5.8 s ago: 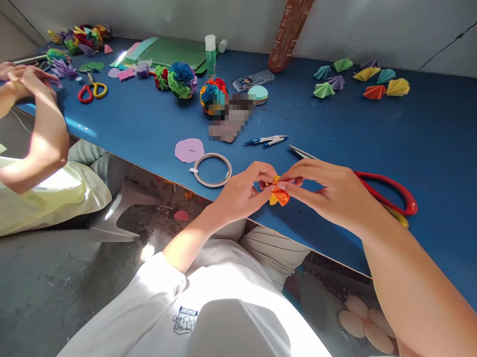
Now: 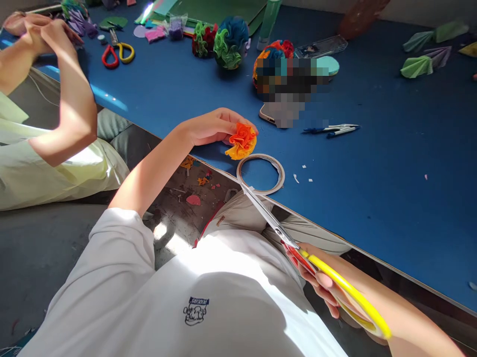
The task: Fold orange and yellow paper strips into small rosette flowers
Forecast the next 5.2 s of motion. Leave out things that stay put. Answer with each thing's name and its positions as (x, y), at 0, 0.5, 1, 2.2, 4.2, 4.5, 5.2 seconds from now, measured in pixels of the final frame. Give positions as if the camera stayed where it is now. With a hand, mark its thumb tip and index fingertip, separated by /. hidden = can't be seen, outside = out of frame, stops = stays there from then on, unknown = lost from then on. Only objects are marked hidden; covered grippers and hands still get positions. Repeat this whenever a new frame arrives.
orange and yellow paper rosette: (241, 141) (236, 165) (306, 224) (320, 228) (367, 208) (397, 217) (327, 194)
large scissors with red and yellow handles: hidden hidden hidden (322, 260) outside (472, 202) (442, 192)
thin roll of white tape: (261, 175) (264, 175) (276, 178) (273, 176) (258, 158) stops
left hand: (245, 133)/(243, 138) (242, 158)/(244, 158) (294, 198)/(300, 195) (317, 212)/(307, 202) (367, 198)/(365, 199) (389, 207)/(391, 207) (334, 189)/(335, 191)

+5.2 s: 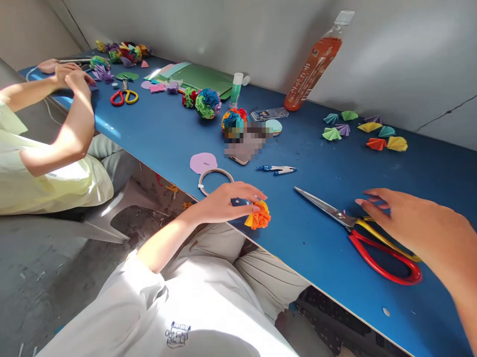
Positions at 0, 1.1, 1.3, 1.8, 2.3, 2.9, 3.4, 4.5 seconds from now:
orange and yellow paper rosette: (258, 215) (275, 207) (271, 209) (264, 197) (264, 194) (263, 193) (263, 193) (271, 211)
left hand: (261, 211)/(264, 213) (274, 202)/(278, 200) (270, 202)/(273, 202) (266, 199)/(266, 202) (267, 201)/(269, 200) (267, 199)/(269, 199) (264, 199)/(267, 201) (270, 208)/(273, 209)
right hand: (358, 203)/(363, 199) (287, 194)/(286, 198) (275, 200)/(271, 205) (269, 215)/(265, 215) (271, 198)/(268, 200) (267, 197)/(265, 199) (264, 199)/(265, 199) (277, 203)/(274, 210)

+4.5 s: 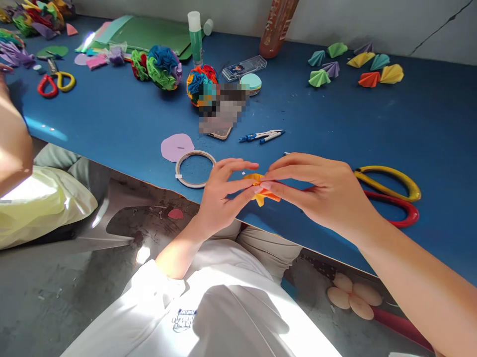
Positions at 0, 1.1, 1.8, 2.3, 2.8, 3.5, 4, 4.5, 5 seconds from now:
left hand: (259, 185)/(263, 185) (254, 180)/(255, 180) (260, 176)/(263, 184) (261, 176)/(265, 181) (260, 175)/(261, 181) (261, 183)/(261, 183) (258, 184)/(260, 192) (255, 189)/(260, 193) (258, 190)/(253, 185)
right hand: (265, 178)/(263, 188) (268, 175)/(267, 182) (269, 179)/(273, 181) (269, 181)/(274, 182) (271, 179)/(273, 182) (277, 181)/(267, 187) (274, 184)/(265, 190) (277, 188)/(266, 193) (274, 189)/(266, 193)

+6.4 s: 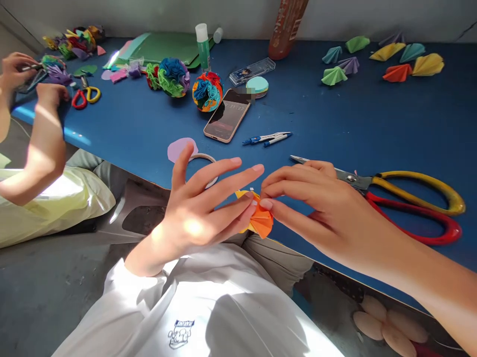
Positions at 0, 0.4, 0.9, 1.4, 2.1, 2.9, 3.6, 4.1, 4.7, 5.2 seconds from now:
orange and yellow paper rosette: (256, 215) (260, 220) (260, 222) (259, 224) (260, 227) (253, 216) (254, 195) (252, 204) stops
left hand: (249, 200)/(250, 207) (254, 206)/(248, 210) (257, 206)/(246, 210) (255, 211)/(246, 212) (258, 213)/(245, 216) (252, 206)/(254, 209) (217, 164)/(234, 153) (246, 200)/(253, 198) (252, 200)/(256, 200) (252, 206)/(255, 200)
right hand: (269, 194)/(262, 208) (271, 201)/(262, 210) (267, 203)/(261, 210) (267, 205)/(261, 212) (266, 206)/(258, 213) (267, 206)/(262, 211) (269, 186)/(265, 191) (266, 195)/(261, 198) (263, 197)/(260, 200) (261, 197)/(259, 203)

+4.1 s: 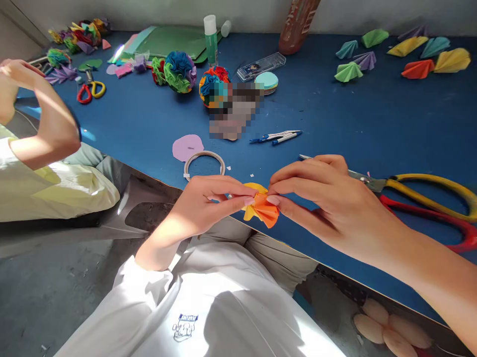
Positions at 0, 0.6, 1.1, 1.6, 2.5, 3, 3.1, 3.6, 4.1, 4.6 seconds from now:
orange and yellow paper rosette: (261, 204) (260, 206) (260, 206) (260, 208) (263, 203) (257, 192) (257, 192) (258, 194) (263, 203) (268, 209)
left hand: (254, 200)/(262, 199) (260, 200)/(265, 200) (260, 207)/(264, 200) (262, 211)/(261, 205) (260, 205)/(261, 200) (257, 200)/(255, 188) (257, 199)/(254, 189) (252, 198)/(258, 187) (259, 204)/(267, 201) (264, 202)/(270, 196)
right hand: (276, 196)/(270, 199) (272, 198)/(269, 201) (271, 198)/(268, 204) (269, 198)/(267, 207) (274, 193)/(267, 200) (271, 197)/(258, 193) (273, 196)/(255, 193) (267, 211)/(259, 197) (273, 198)/(267, 199) (279, 193)/(275, 206)

